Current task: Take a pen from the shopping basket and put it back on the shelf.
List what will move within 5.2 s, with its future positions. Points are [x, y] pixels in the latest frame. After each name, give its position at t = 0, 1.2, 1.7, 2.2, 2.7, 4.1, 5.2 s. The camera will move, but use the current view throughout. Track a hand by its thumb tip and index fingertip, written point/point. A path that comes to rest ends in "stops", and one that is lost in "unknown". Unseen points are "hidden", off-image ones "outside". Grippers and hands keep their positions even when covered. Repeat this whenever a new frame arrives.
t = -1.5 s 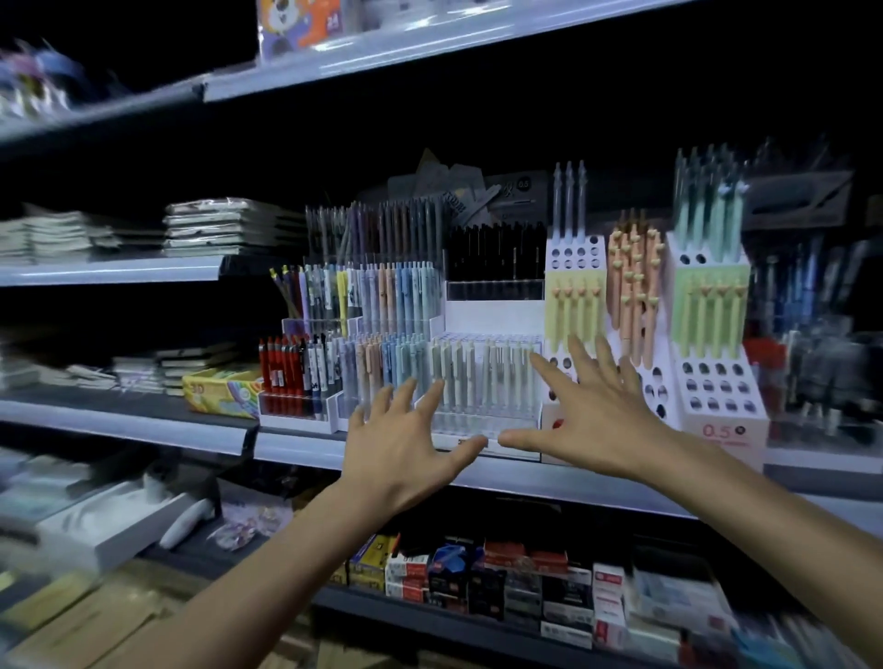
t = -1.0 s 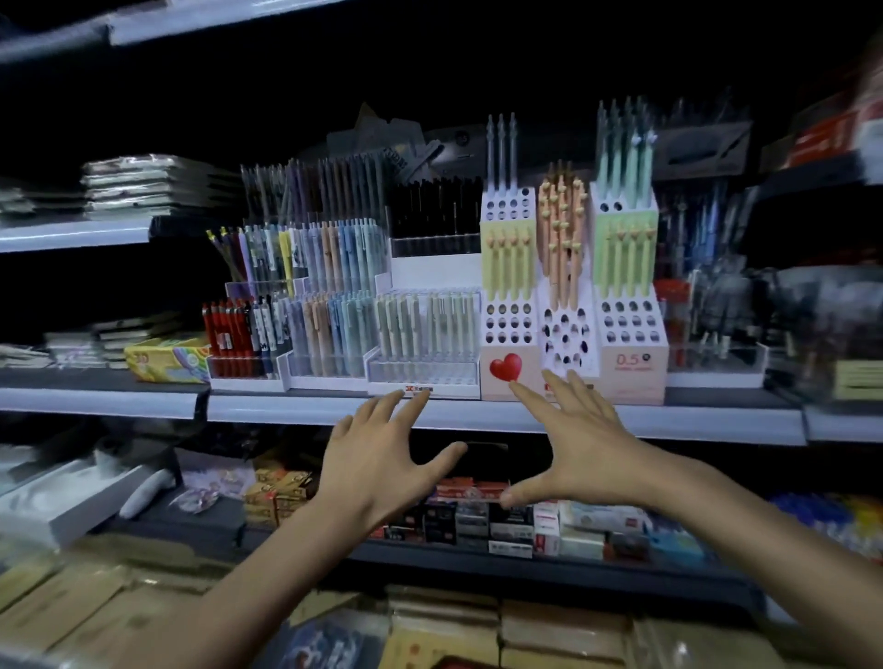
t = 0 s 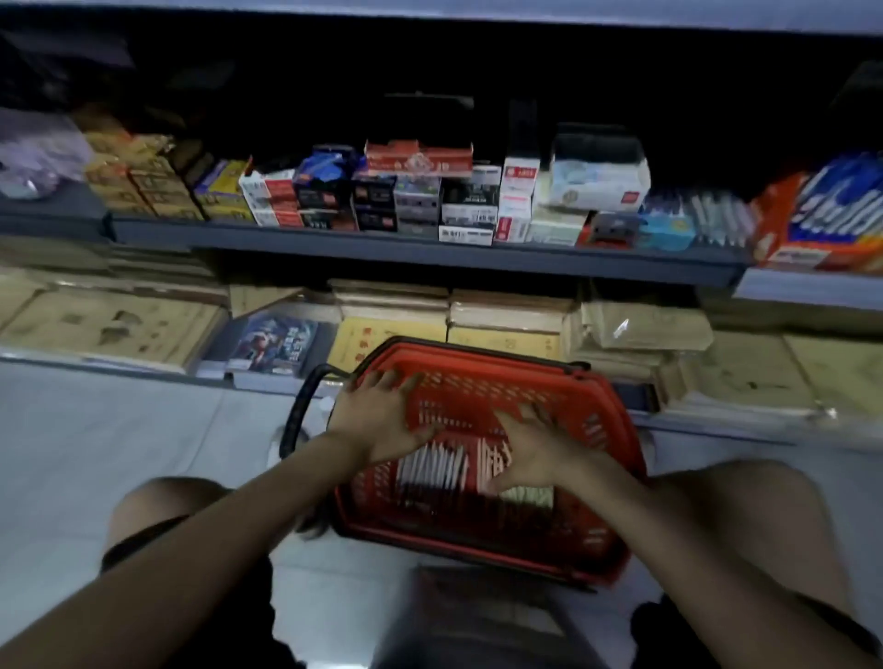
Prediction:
white retractable pen: hidden hidden hidden [436, 426] [445, 399] [432, 422] [421, 140]
white retractable pen: hidden hidden hidden [469, 448] [517, 425] [510, 455] [513, 37]

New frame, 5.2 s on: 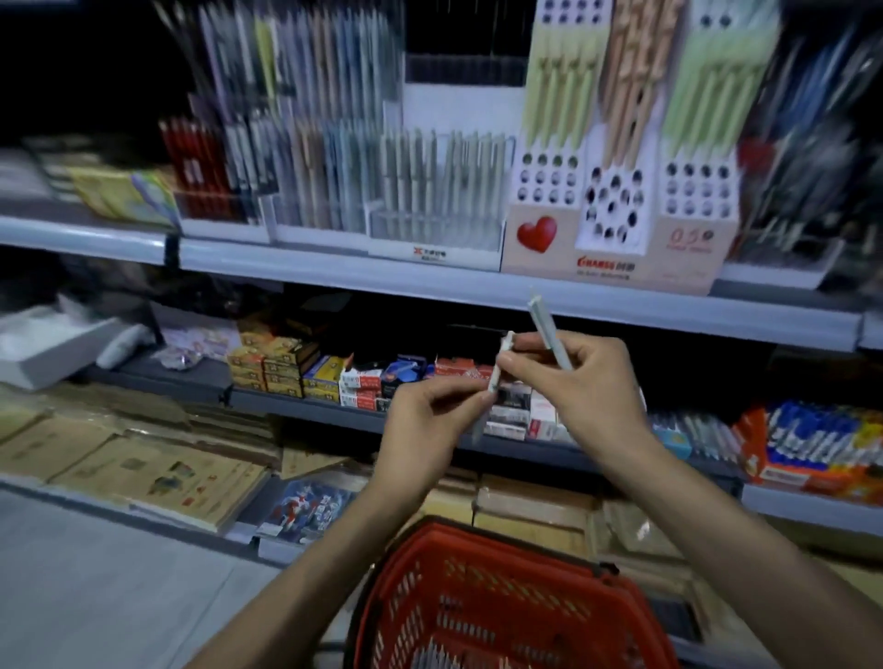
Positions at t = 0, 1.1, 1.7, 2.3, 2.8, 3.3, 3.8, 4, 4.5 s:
white retractable pen: [497, 375] [440, 146] [446, 158] [444, 159] [440, 160] [440, 165] [440, 167] [441, 164] hidden
white retractable pen: [552, 338] [473, 78] [470, 100] [466, 101] [456, 109] [457, 109] [460, 109] [465, 108] [497, 125]
left hand: [487, 394]/[489, 385] [436, 149]/[434, 165] [440, 164]/[437, 190] [435, 175]/[436, 190] [431, 181]/[433, 194] [431, 188]/[434, 197] [428, 197]/[432, 203] [429, 198]/[427, 205] [476, 180]/[481, 189]
right hand: [500, 354]/[511, 343] [437, 120]/[450, 114] [446, 133]/[455, 131] [448, 135]/[454, 133] [440, 134]/[443, 136] [440, 136]/[445, 137] [441, 137]/[446, 136] [439, 139]/[453, 139] [498, 135]/[502, 137]

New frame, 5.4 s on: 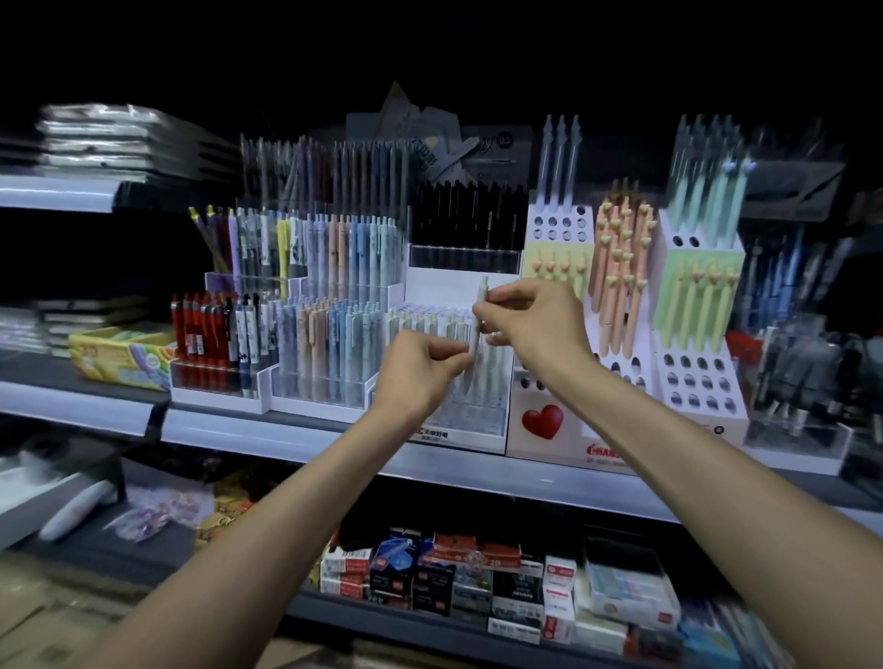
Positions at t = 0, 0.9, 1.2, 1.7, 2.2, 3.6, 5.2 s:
white retractable pen: [477, 328] [461, 357] [459, 355] [458, 359] [460, 358] hidden hidden
left hand: [470, 355]/[466, 349] [453, 375]/[451, 379] [449, 375]/[448, 389] [447, 379]/[444, 388] [442, 388]/[445, 393] outside/[483, 621] unknown
right hand: [477, 307]/[486, 302] [455, 341]/[463, 338] [459, 340]/[466, 342] [461, 348]/[469, 355] [470, 358]/[484, 351] outside/[570, 630] unknown

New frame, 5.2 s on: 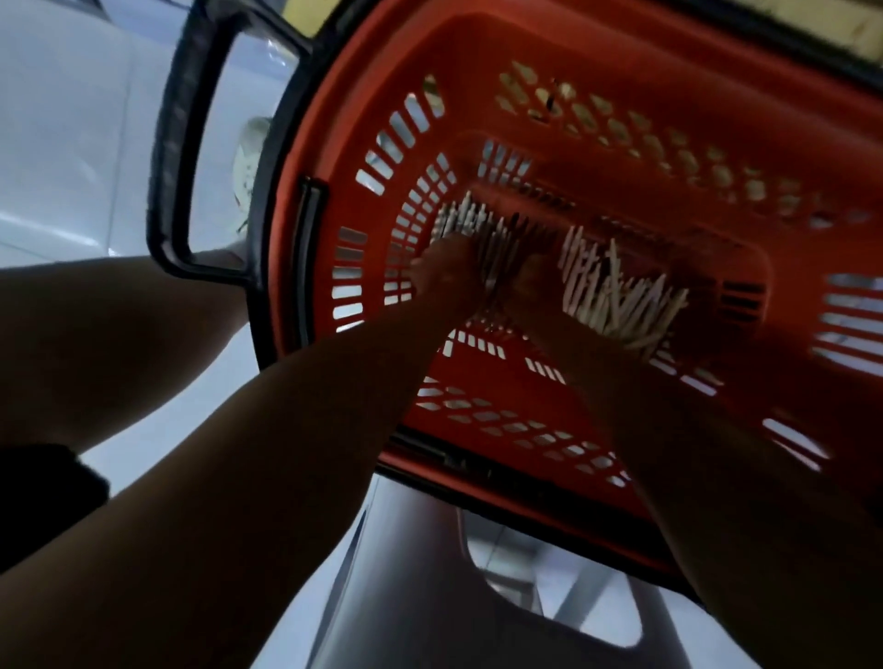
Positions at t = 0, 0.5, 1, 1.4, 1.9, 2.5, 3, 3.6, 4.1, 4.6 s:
white retractable pen: hidden hidden [519, 230] [532, 253] [708, 595] [656, 521] [805, 626] hidden hidden hidden
white retractable pen: hidden hidden [574, 242] [703, 324] outside outside outside hidden hidden hidden

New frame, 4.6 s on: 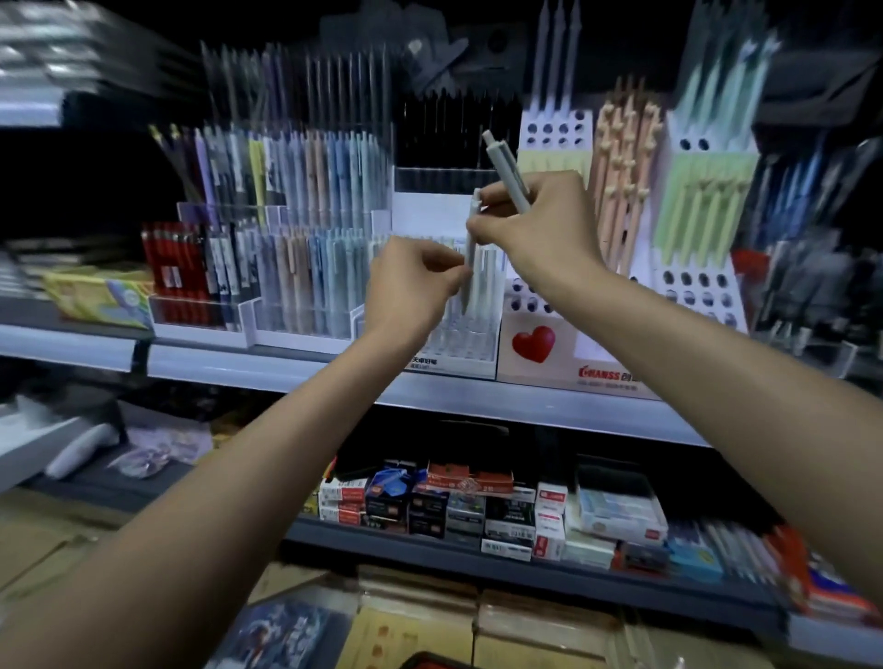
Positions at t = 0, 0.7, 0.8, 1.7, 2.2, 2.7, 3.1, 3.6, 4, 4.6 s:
white retractable pen: [469, 251] [464, 279] [462, 280] [461, 282] [475, 281] hidden hidden hidden hidden hidden
white retractable pen: [508, 174] [489, 219] [488, 222] [480, 232] [519, 244] [522, 296] [512, 293] [491, 271] [485, 262] [479, 280]
left hand: [466, 272]/[469, 272] [458, 289]/[454, 292] [456, 295]/[454, 298] [446, 303]/[447, 310] [456, 313]/[451, 337] [508, 322]/[510, 317] [505, 318]/[503, 312] [486, 284]/[486, 287] [479, 270]/[477, 276] [473, 293]/[472, 306]
right hand: [473, 221]/[480, 204] [467, 258]/[476, 248] [463, 262]/[472, 252] [465, 269]/[472, 262] [484, 274]/[500, 272] [513, 278]/[517, 276] [508, 256]/[524, 259] [492, 228]/[505, 226] [483, 237]/[489, 238] [479, 258]/[492, 253]

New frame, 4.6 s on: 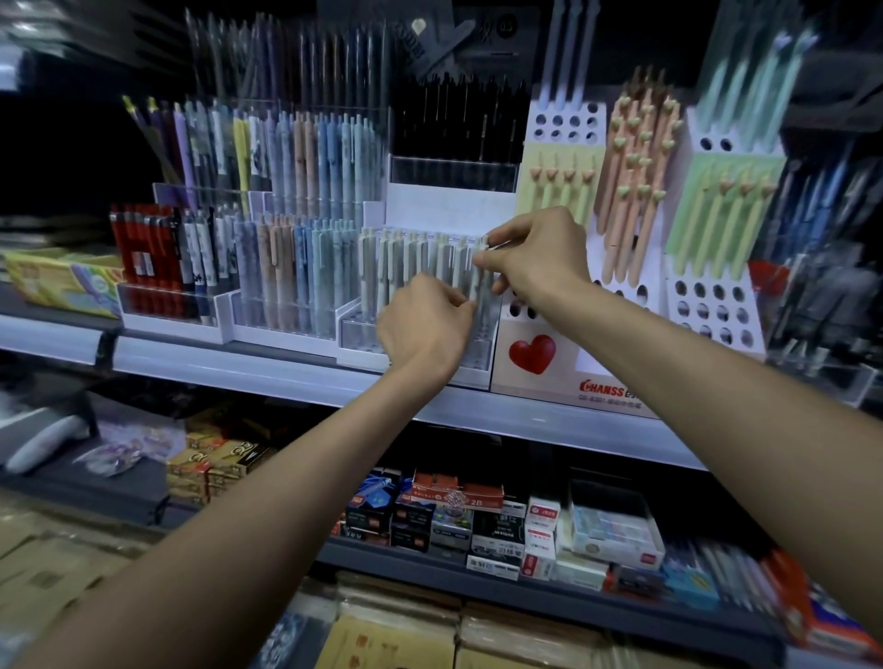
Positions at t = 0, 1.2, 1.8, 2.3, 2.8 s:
left hand: [470, 296]/[468, 310] [453, 319]/[457, 340] [496, 389]/[449, 297] [529, 583]/[480, 433] outside/[494, 661]
right hand: [478, 257]/[491, 252] [485, 262]/[510, 248] [550, 405]/[600, 308] [615, 656]/[651, 456] outside

